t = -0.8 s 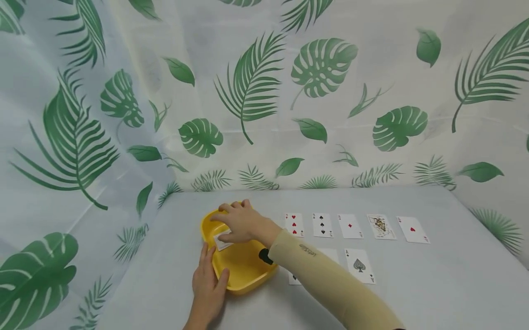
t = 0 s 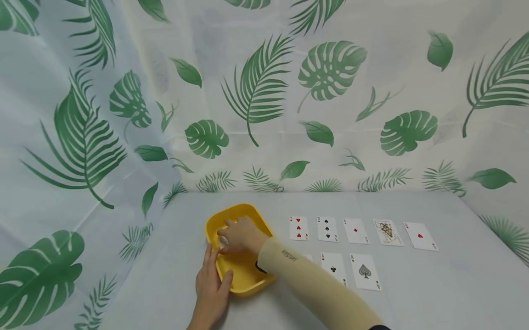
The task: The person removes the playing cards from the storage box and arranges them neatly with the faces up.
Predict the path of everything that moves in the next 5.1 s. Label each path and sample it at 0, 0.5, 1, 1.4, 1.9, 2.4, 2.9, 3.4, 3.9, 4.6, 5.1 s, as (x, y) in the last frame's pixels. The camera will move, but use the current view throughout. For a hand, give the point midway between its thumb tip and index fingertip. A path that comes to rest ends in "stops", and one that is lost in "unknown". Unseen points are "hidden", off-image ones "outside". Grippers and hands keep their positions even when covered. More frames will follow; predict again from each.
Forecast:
playing card with black markings: (224, 239) (224, 241) (227, 239) (229, 238) (233, 237) (233, 239) (233, 240) (234, 243) (235, 242) (234, 234) (261, 221)
right hand: (228, 241) (229, 242) (231, 243) (234, 239) (241, 233) (236, 236) (240, 240) (242, 241) (243, 242) (240, 237) (268, 227)

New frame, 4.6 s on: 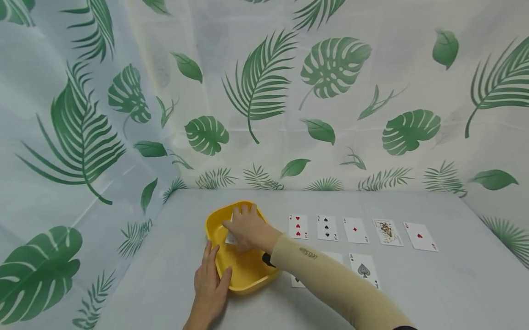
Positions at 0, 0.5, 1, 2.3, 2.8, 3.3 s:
playing card with black markings: (234, 232) (261, 219) (323, 232) (391, 268) (401, 274) (403, 274)
right hand: (240, 235) (268, 226) (331, 236) (396, 274) (406, 279) (402, 279)

